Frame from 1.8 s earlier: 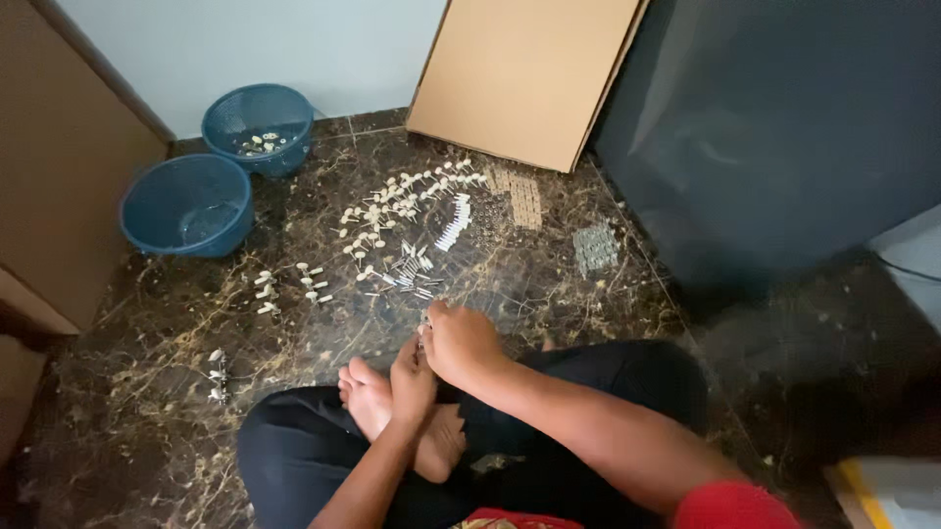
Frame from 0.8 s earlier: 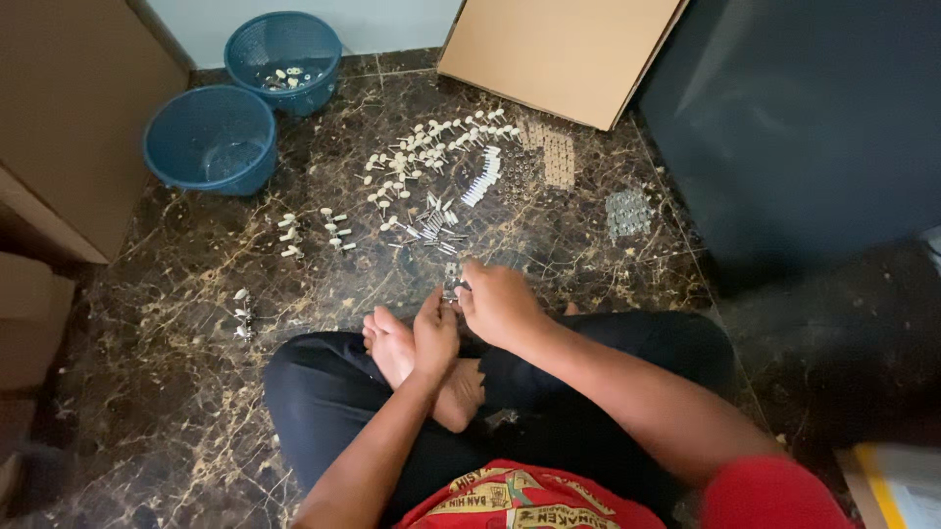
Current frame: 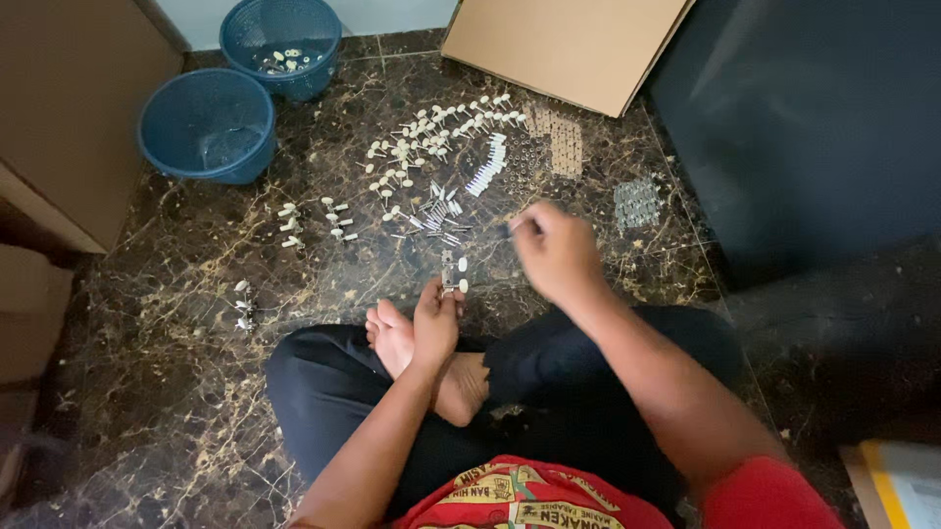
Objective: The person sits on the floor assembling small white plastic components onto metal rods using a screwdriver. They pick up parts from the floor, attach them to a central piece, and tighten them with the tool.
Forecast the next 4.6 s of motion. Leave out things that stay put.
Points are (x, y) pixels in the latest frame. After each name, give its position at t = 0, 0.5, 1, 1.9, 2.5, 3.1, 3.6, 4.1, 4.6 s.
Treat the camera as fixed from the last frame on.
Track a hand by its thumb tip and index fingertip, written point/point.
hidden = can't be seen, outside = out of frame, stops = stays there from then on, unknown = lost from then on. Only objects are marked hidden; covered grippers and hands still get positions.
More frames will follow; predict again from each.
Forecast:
black-handled screwdriver: (510, 228) (499, 276) stops
left hand: (447, 294)/(450, 276) (444, 289)/(443, 272) (445, 290)/(445, 272) (445, 276)/(444, 268) (456, 286)/(455, 280) (450, 278)/(451, 274) stops
right hand: (515, 228)/(512, 229) (518, 280)/(512, 270) (514, 274)/(510, 268) (481, 195)/(482, 200) (443, 160)/(441, 147) (411, 137)/(414, 142) (420, 159)/(419, 147) (437, 161)/(431, 152) (443, 134)/(436, 133)

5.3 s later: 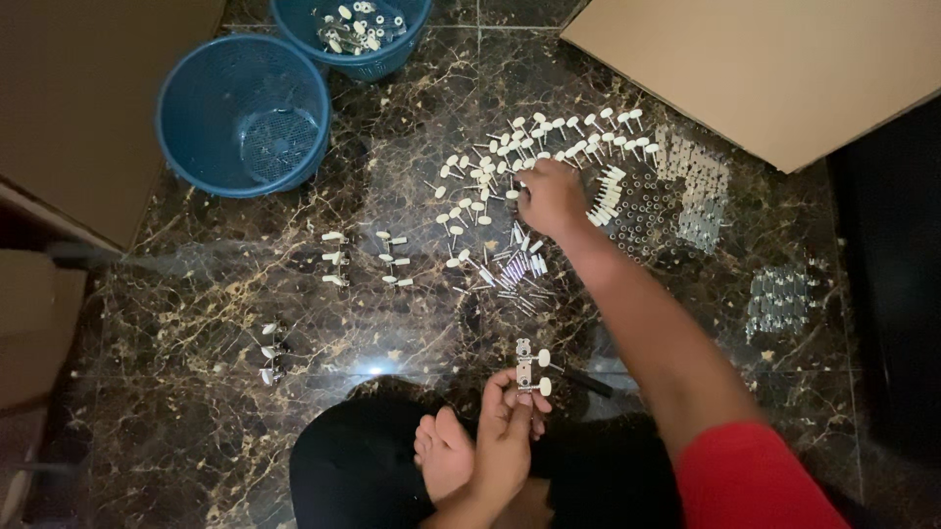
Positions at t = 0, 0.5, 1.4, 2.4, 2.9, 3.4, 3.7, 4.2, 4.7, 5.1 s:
metal tuner plate with white knobs: (525, 372) (522, 371) (531, 425) (604, 520) (603, 480) (621, 510) (623, 516) outside outside outside
tuning peg with white knob: hidden hidden (600, 452) (627, 511) outside outside outside outside outside outside
left hand: (527, 394)/(527, 379) (526, 394)/(524, 377) (520, 429)/(533, 412) outside/(606, 503) (571, 487)/(594, 452) (607, 469)/(623, 487) (596, 471)/(606, 501) (635, 500)/outside (647, 511)/outside (632, 500)/(647, 516)
right hand: (521, 194)/(518, 175) (518, 207)/(511, 195) (595, 463)/(597, 445) (615, 523)/(618, 498) outside/(643, 524) outside outside outside outside outside

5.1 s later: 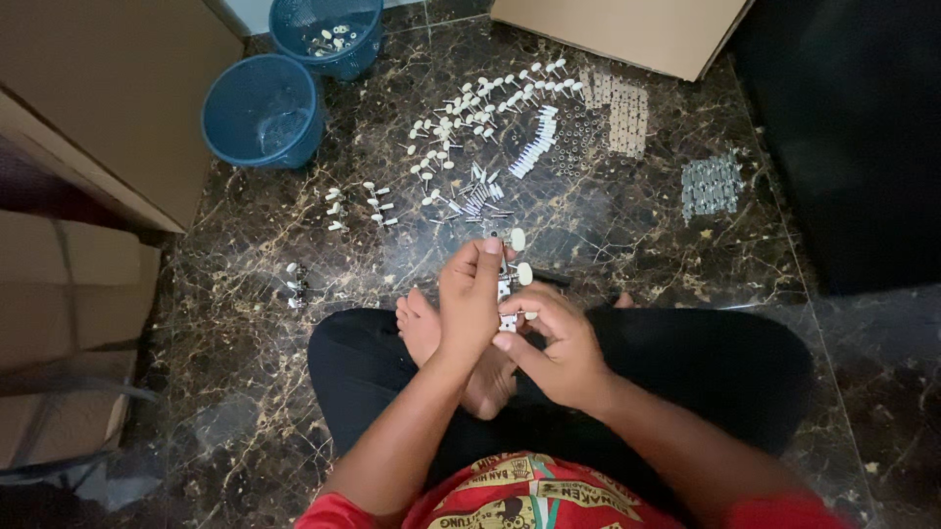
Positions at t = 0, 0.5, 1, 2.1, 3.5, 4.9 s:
metal tuner plate with white knobs: (503, 285) (498, 281) (474, 281) (473, 254) (448, 243) (449, 244)
tuning peg with white knob: (526, 316) (515, 322) (499, 303) (492, 277) (470, 262) (469, 264)
left hand: (491, 239)/(509, 258) (488, 239)/(502, 258) (458, 245)/(477, 258) (457, 254)/(468, 238) (441, 248)/(450, 235) (449, 251)/(448, 234)
right hand: (495, 334)/(501, 306) (492, 349)/(494, 307) (481, 331)/(481, 339) (485, 303)/(486, 305) (516, 213)/(521, 212) (569, 213)/(571, 218)

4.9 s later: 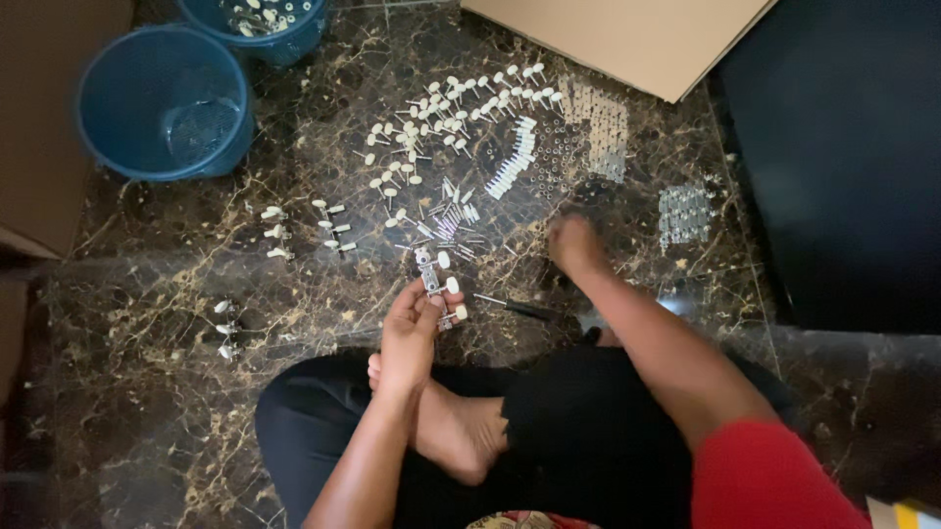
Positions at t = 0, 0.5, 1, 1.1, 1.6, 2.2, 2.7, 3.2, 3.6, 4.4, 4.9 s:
metal tuner plate with white knobs: (435, 289) (434, 289) (438, 288) (438, 289) (442, 292) (454, 294) stops
tuning peg with white knob: (459, 313) (458, 316) (461, 313) (461, 314) (466, 316) hidden hidden hidden (478, 316) stops
small metal gear: hidden (552, 249) (549, 247) (549, 248) (554, 236) (465, 313) (462, 319) stops
short metal rod: hidden (508, 253) (508, 253) (508, 253) (508, 253) (508, 253) (508, 253) (508, 253) (508, 252) (507, 251) (474, 300)
left hand: (436, 299)/(433, 277) (435, 300)/(433, 278) (436, 300)/(434, 279) (437, 300)/(435, 277) (441, 301)/(441, 280) (456, 312)/(456, 285) (458, 311)/(459, 282) (454, 308)/(456, 281) stops
right hand: (551, 240)/(552, 244) (555, 251)/(555, 243) (550, 249)/(548, 243) (552, 248)/(549, 244) (560, 241)/(555, 240) (472, 318)/(464, 316) (468, 315)/(467, 316) (465, 316)/(465, 316) (501, 272)/(493, 278) (508, 250)/(515, 255) (485, 294)/(478, 285)

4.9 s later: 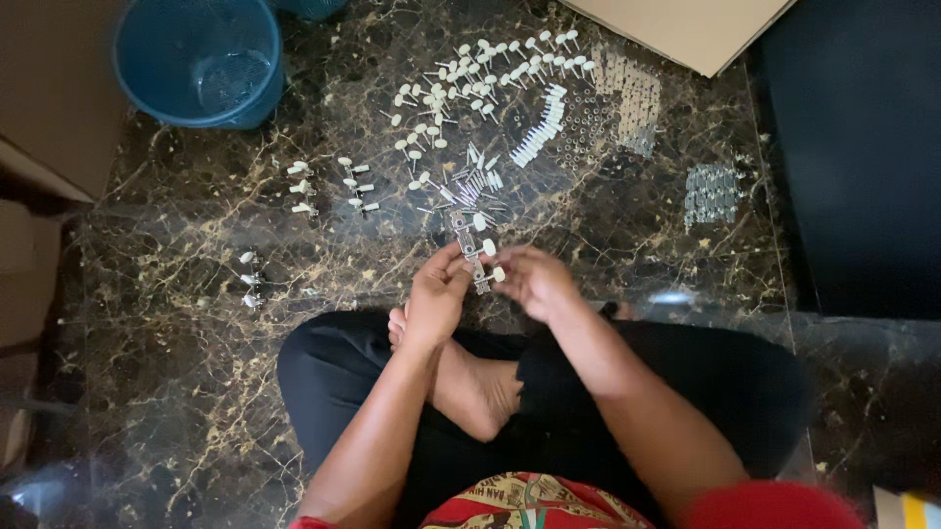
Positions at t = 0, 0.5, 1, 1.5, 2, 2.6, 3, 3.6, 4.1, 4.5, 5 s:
left hand: (473, 267)/(474, 237) (472, 266)/(471, 237) (471, 268)/(470, 237) (470, 268)/(469, 238) (467, 265)/(466, 238) (475, 271)/(469, 240) (486, 266)/(490, 257) (474, 260)/(482, 259) stops
right hand: (505, 259)/(498, 249) (486, 265)/(484, 257) (483, 268)/(482, 260) (498, 267)/(484, 264) (477, 276)/(478, 264) (481, 282)/(482, 265) (484, 274)/(485, 257) stops

